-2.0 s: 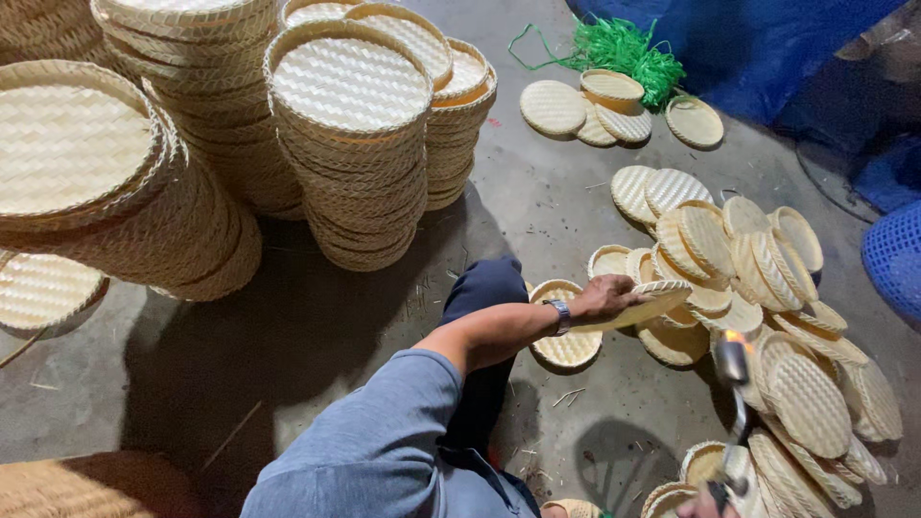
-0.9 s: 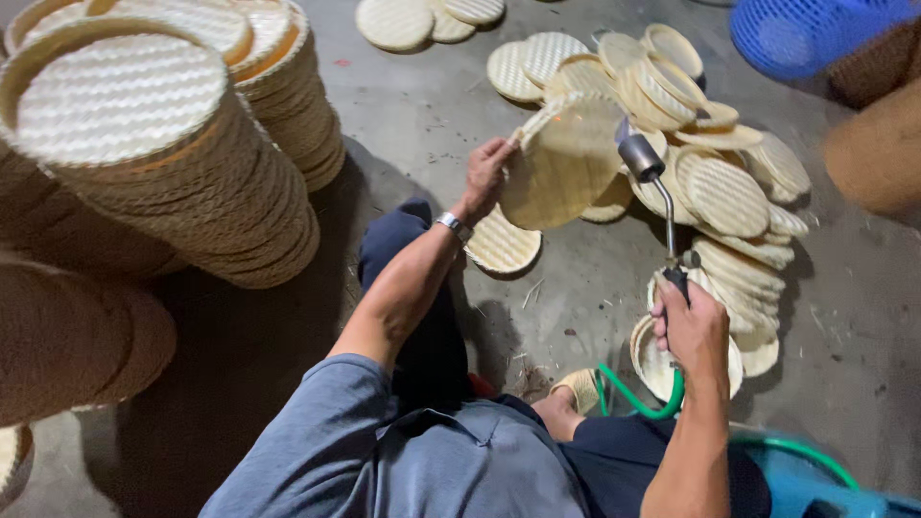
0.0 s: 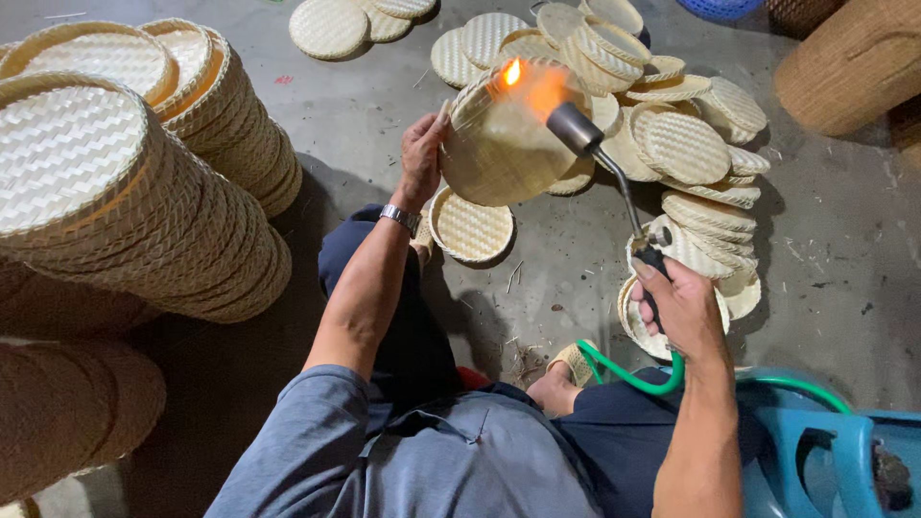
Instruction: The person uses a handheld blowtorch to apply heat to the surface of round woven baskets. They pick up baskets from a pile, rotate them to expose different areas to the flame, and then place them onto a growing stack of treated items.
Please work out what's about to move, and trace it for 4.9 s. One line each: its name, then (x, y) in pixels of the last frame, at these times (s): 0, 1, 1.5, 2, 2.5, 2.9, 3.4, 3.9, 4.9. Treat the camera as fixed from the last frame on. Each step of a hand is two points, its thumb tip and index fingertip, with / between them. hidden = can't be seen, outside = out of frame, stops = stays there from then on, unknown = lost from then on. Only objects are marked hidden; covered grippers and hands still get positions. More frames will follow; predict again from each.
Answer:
handheld gas blowtorch with green hose: (632, 213) (633, 203) (586, 231) (609, 234) (629, 231) (655, 201) (616, 194) (573, 223) (559, 223)
round shallow woven basket: (511, 134) (515, 124) (505, 122) (491, 109) (499, 107) (509, 116) (511, 134) (474, 138) (440, 157)
left hand: (443, 119)/(452, 131) (443, 125)/(456, 122) (439, 122)/(451, 114) (421, 116)/(435, 103) (420, 114)/(434, 105) (428, 115)/(443, 108) (451, 128)/(467, 117) (450, 130)/(458, 116) (440, 129)/(450, 125)
right hand: (641, 267)/(638, 288) (633, 256)/(627, 272) (597, 277)/(597, 298) (618, 287)/(615, 309) (635, 284)/(631, 306) (660, 257)/(656, 279) (631, 245)/(631, 271) (598, 273)/(599, 297) (581, 274)/(587, 298)

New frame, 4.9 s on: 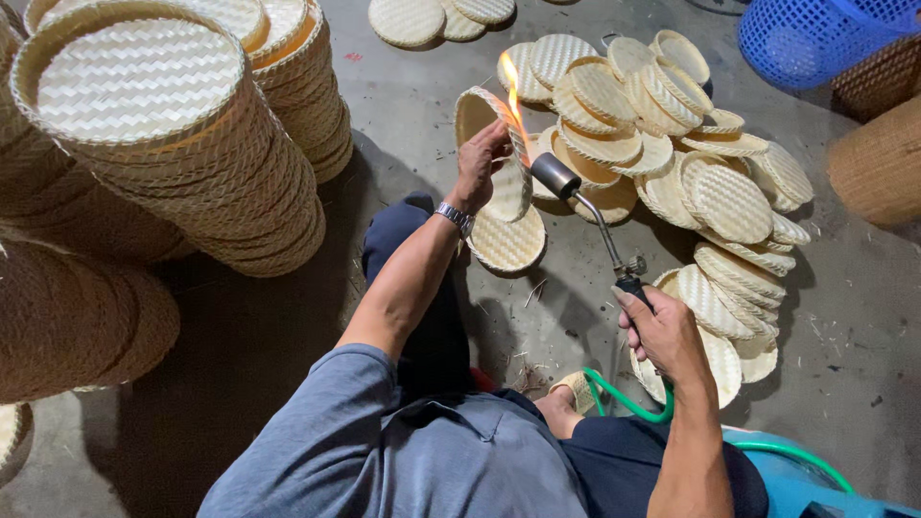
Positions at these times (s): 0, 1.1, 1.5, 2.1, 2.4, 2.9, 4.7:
handheld gas blowtorch with green hose: (607, 239) (612, 261) (656, 271) (642, 284) (639, 272) (652, 250) hidden
round shallow woven basket: (494, 154) (519, 122) (542, 120) (571, 145) (568, 168) (539, 185) (105, 82)
left hand: (501, 126)/(509, 125) (477, 107)/(483, 93) (484, 104)/(498, 87) (513, 117)/(532, 105) (528, 137)/(548, 125) (540, 159)/(556, 156) (167, 141)/(177, 112)
right hand: (621, 294)/(621, 318) (628, 317)/(623, 338) (660, 324)/(647, 336) (662, 333)/(652, 350) (654, 325)/(650, 347) (667, 307)/(659, 321) unknown

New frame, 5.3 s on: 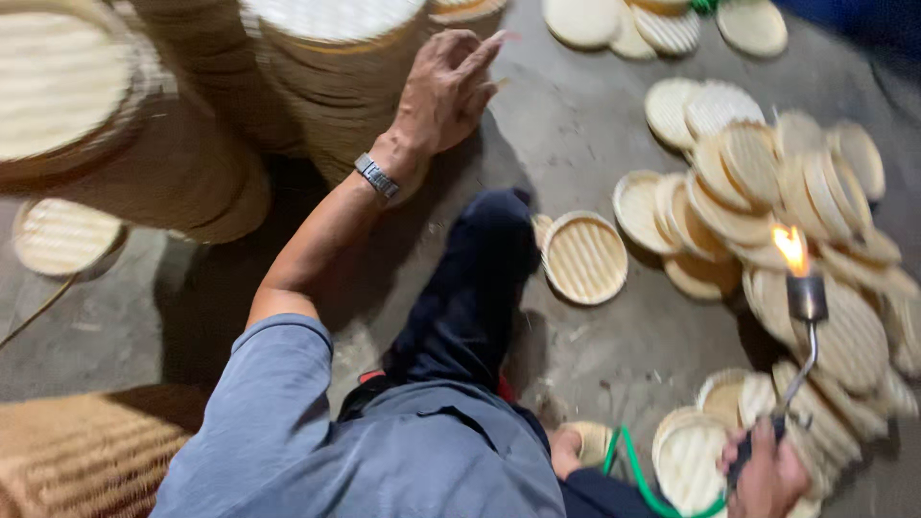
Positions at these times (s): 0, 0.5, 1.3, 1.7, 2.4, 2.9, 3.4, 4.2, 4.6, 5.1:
handheld gas blowtorch with green hose: (799, 377) (839, 391) (803, 347) (778, 347) (730, 358) (773, 372) (816, 366) (818, 381) (832, 362) (772, 319)
round shallow woven basket: (584, 258) (584, 258) (588, 256) (636, 242) (747, 146) (750, 181) (743, 199) (721, 218) (708, 230) (709, 231)
left hand: (498, 92)/(504, 41) (592, 258)/(582, 249) (563, 270)/(558, 271) (604, 261)/(598, 260) (653, 173)/(646, 171) (652, 189)/(651, 186) (649, 195)/(653, 191) (641, 190)/(639, 188) (644, 192)/(632, 192) (645, 200)/(633, 197)
right hand: (756, 417)/(746, 427) (777, 427)/(773, 432) (752, 383)/(744, 389) (734, 387)/(725, 392) (693, 411)/(684, 409) (724, 415)/(712, 422) (772, 409)/(754, 419) (788, 425)/(772, 437) (802, 413)/(783, 431) (744, 378)/(729, 392)

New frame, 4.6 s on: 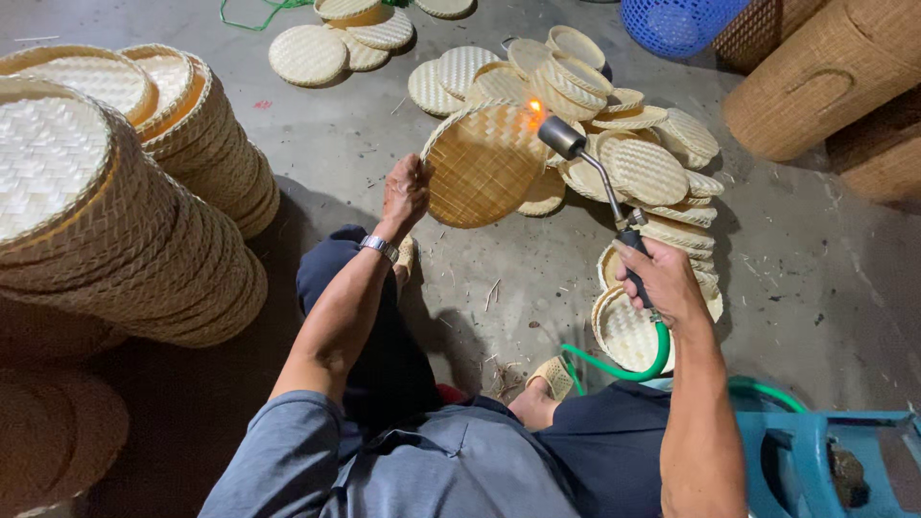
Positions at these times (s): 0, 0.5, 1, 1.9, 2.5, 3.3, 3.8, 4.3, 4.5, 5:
handheld gas blowtorch with green hose: (612, 199) (559, 198) (563, 210) (630, 224) (663, 241) (548, 273) (537, 284) (577, 275) (566, 278) (591, 260)
round shallow woven basket: (485, 164) (487, 164) (488, 151) (523, 202) (554, 284) (502, 176) (489, 159) (476, 148) stops
left hand: (427, 166)/(419, 172) (433, 171)/(423, 174) (436, 174)/(433, 171) (474, 255)/(476, 248) (489, 229)/(491, 210) (450, 196)/(451, 191) (435, 191)/(436, 184) (425, 184)/(425, 177) (422, 180)/(422, 173) (424, 174)/(425, 168)
right hand: (621, 246)/(622, 266) (573, 251)/(574, 267) (570, 266)/(568, 277) (582, 265)/(590, 277) (624, 302)/(638, 297) (567, 322)/(572, 338) (558, 326)/(565, 342) (583, 324)/(585, 335) (573, 330)/(577, 344) (597, 307)/(600, 327)

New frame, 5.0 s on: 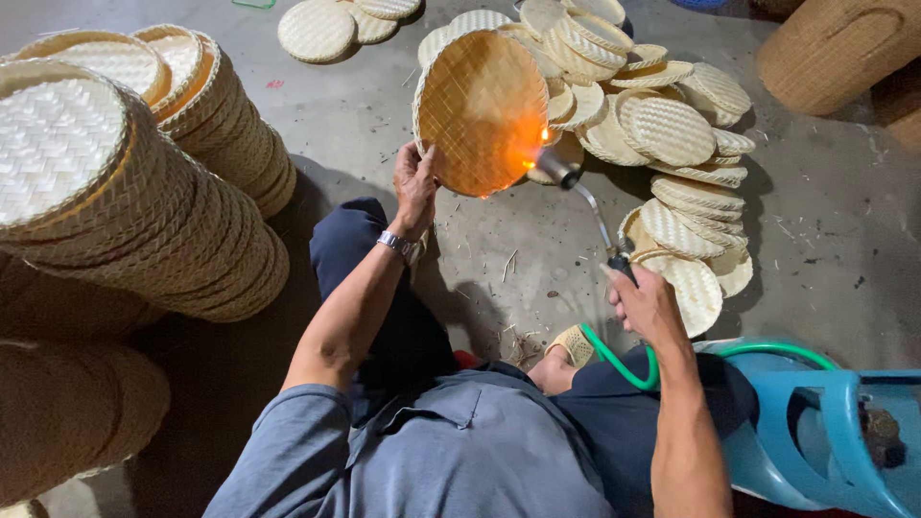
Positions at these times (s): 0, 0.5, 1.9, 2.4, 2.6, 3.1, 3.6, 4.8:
handheld gas blowtorch with green hose: (602, 226) (612, 222) (630, 235) (620, 239) (603, 237) (599, 216) (611, 220) (564, 248)
round shallow woven basket: (481, 112) (488, 129) (491, 145) (496, 163) (481, 163) (496, 177) (507, 165) (470, 112)
left hand: (430, 147)/(431, 142) (430, 139)/(432, 131) (500, 100)/(523, 87) (495, 123)/(507, 107) (498, 140)/(496, 128) (467, 143)/(478, 143) (459, 147)/(470, 142) (413, 129)/(416, 116)
right hand: (609, 273)/(613, 295) (617, 266)/(622, 291) (647, 294)/(637, 304) (636, 293)/(629, 307) (617, 288)/(612, 299) (604, 266)/(601, 282) (612, 265)/(607, 279) (580, 299)/(583, 319)

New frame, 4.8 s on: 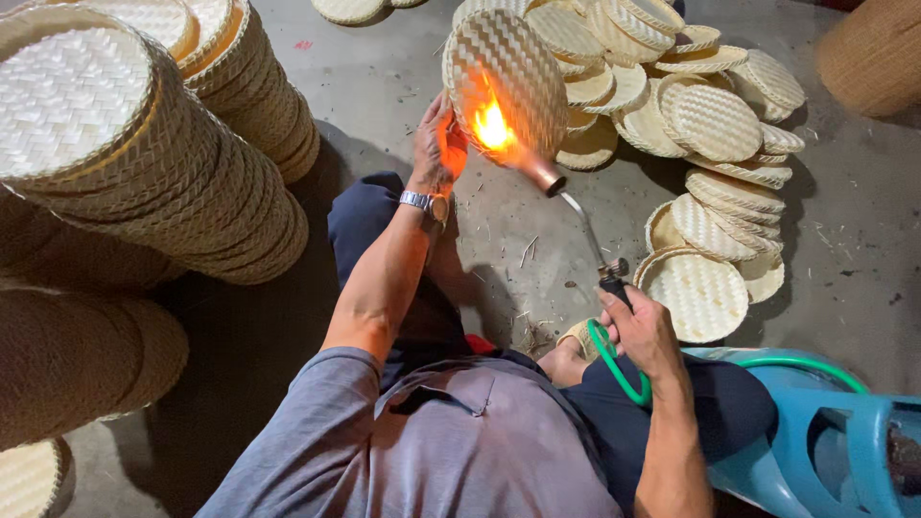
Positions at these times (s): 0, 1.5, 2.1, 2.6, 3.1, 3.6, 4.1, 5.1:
handheld gas blowtorch with green hose: (593, 242) (644, 230) (658, 220) (659, 223) (664, 199) (643, 194) (618, 222) hidden
round shallow woven basket: (505, 89) (507, 66) (518, 86) (517, 108) (515, 130) (518, 137) (514, 122) (24, 98)
left hand: (444, 104)/(449, 89) (427, 72)/(436, 56) (435, 79)/(447, 65) (440, 83)/(454, 74) (450, 95)/(466, 92) (465, 105)/(478, 103) (450, 95)/(463, 91) (93, 103)/(95, 115)
right hand: (604, 297)/(605, 317) (648, 289)/(643, 307) (660, 279)/(654, 297) (670, 272)/(665, 290) (675, 254)/(665, 267) (646, 245)/(640, 264) (626, 269)/(627, 289) unknown

